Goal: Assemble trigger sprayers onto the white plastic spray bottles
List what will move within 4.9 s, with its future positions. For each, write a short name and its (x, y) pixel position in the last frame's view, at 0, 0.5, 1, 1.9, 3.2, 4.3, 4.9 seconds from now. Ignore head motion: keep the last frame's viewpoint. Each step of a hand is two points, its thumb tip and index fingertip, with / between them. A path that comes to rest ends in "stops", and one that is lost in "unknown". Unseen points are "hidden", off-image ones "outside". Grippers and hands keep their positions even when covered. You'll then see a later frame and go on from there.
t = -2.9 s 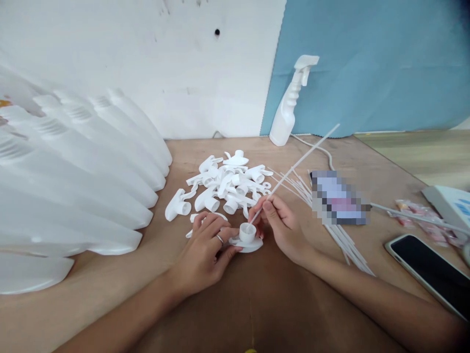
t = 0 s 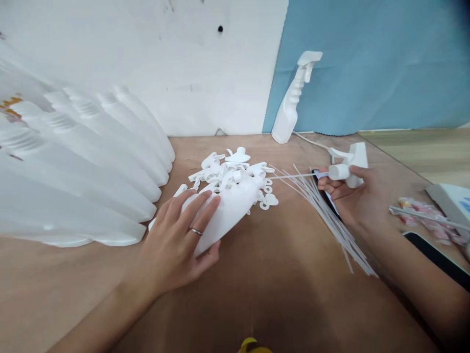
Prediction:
white trigger sprayer head: (350, 164) (377, 157) (349, 164) (275, 203) (276, 206) stops
thin white dip tube: (294, 176) (310, 171) (295, 183) hidden hidden hidden hidden
white plastic bottle: (214, 216) (208, 215) (213, 219) (214, 237) (214, 236) (214, 238) (215, 243)
left hand: (212, 239)/(222, 201) (203, 238)/(210, 201) (203, 242)/(214, 205) (205, 252)/(225, 220) (204, 254)/(227, 221) (205, 254)/(225, 222) (212, 260)/(228, 229)
right hand: (348, 168)/(336, 168) (379, 158)/(371, 157) (352, 164)/(340, 165) (271, 205)/(269, 203) (267, 216)/(267, 202) (264, 224)/(262, 204) (263, 220)/(270, 220)

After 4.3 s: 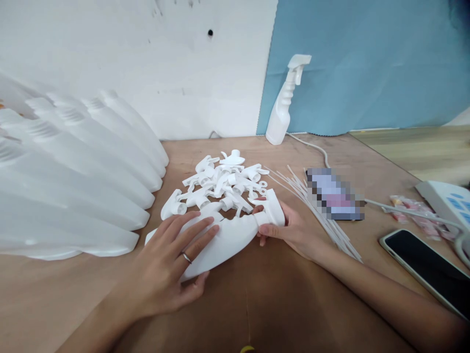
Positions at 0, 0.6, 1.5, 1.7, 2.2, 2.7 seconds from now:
white trigger sprayer head: (270, 211) (279, 211) (278, 221) (280, 218) hidden hidden
white plastic bottle: (209, 244) (210, 250) (186, 260) (188, 258) (266, 228) (304, 158)
left hand: (200, 262)/(220, 228) (207, 267)/(222, 235) (242, 252)/(246, 221) (252, 258)/(253, 204) (248, 258)/(254, 222) (252, 273)/(269, 255)
right hand: (259, 229)/(257, 208) (258, 224)/(265, 224) (255, 242)/(252, 226) (261, 233)/(261, 221) (322, 172)/(301, 178) (288, 181)/(310, 149)

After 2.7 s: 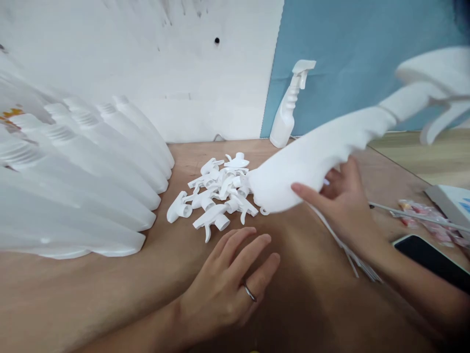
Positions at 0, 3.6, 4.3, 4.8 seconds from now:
white plastic bottle: (312, 162) (267, 117) stops
white trigger sprayer head: (213, 218) (213, 218) (225, 227) (237, 230)
right hand: (294, 184)/(315, 153) (257, 244)/(259, 255) (276, 211)/(267, 204) (278, 208)/(272, 209)

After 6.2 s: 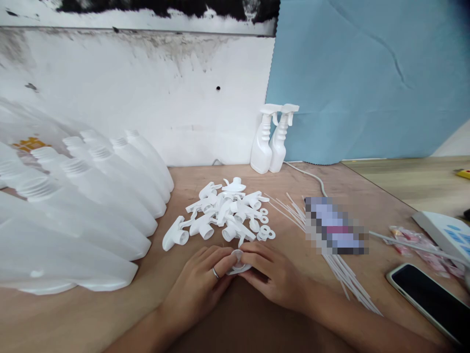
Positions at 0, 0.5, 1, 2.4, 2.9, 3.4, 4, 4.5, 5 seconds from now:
white trigger sprayer head: (238, 263) (237, 264) (237, 266) (239, 266) (238, 267) (236, 271) (236, 279) (376, 219) (339, 194)
thin white dip tube: hidden hidden hidden (277, 188) (267, 195) (278, 210) (220, 212) (281, 195) (276, 218)
white plastic bottle: (59, 252) (59, 252) (59, 252) (59, 252) (59, 252) (59, 252) (59, 252) (59, 252) (152, 264)
left hand: (230, 271)/(242, 257) (231, 273)/(243, 260) (226, 274)/(239, 261) (235, 278)/(242, 255) (235, 278)/(242, 258) (236, 277)/(243, 266) (239, 293)/(242, 268) unknown
right hand: (244, 271)/(235, 263) (243, 272)/(235, 266) (287, 220)/(284, 222) (238, 242)/(241, 257) (234, 253)/(238, 257) (234, 261)/(247, 269) (254, 290)/(222, 292) (335, 227)/(335, 204) (346, 196)/(331, 199)

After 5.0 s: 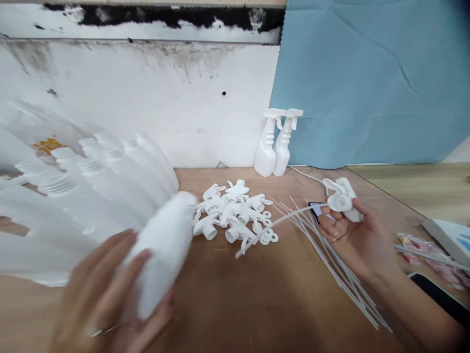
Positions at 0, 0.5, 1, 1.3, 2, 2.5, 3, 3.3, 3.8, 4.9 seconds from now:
white trigger sprayer head: (343, 198) (344, 198) (349, 196) (329, 200) (273, 248) (272, 248) (273, 248) (277, 247) (272, 256) (302, 186)
thin white dip tube: (279, 221) (286, 199) (290, 195) (281, 211) hidden hidden hidden hidden hidden hidden
white plastic bottle: (158, 260) (197, 248) (199, 250) (199, 255) (208, 274) (209, 274) (209, 273) (212, 276) (189, 289) (246, 262)
left hand: (170, 274)/(168, 244) (191, 268)/(204, 239) (194, 268)/(210, 241) (196, 273)/(213, 246) (201, 293)/(230, 275) (203, 292)/(230, 274) (199, 292)/(230, 275) (203, 296)/(233, 280) (246, 290)/(255, 238) (233, 240)/(235, 230)
right hand: (350, 200)/(335, 203) (346, 198)/(335, 201) (352, 196)/(340, 201) (331, 204)/(320, 208) (266, 268)/(261, 239) (264, 257)/(265, 241) (261, 266)/(261, 241) (263, 259)/(271, 265) (259, 276)/(259, 264) (313, 217)/(297, 210)

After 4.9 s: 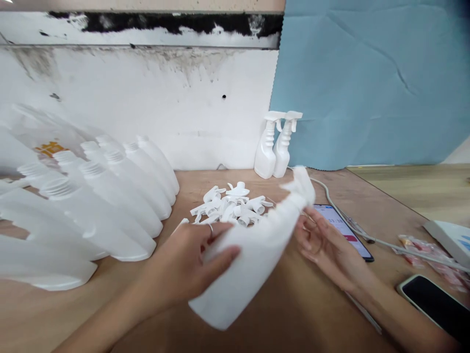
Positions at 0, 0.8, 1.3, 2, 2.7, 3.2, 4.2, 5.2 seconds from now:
white trigger sprayer head: (301, 188) (259, 124) (264, 121) stops
white plastic bottle: (246, 265) (255, 154) (260, 154) (258, 159) stops
white trigger sprayer head: (241, 233) (241, 233) (241, 233) (244, 233) (247, 243) (250, 259) (250, 265) (249, 267)
small white ring gasket: hidden hidden hidden (273, 238) (273, 239) (274, 236) (249, 264) (249, 263)
left hand: (233, 243)/(235, 233) (260, 160)/(252, 156) (264, 160)/(257, 157) (239, 244)/(244, 229) (234, 259)/(244, 243) (239, 271)/(250, 254) (246, 280)/(254, 252) (246, 278)/(256, 268)
right hand: (313, 219)/(297, 212) (275, 239)/(270, 235) (274, 238)/(269, 236) (279, 244)/(267, 237) (279, 244)/(265, 229) (281, 241)/(270, 229) (270, 278)/(248, 263) (261, 276)/(248, 268)

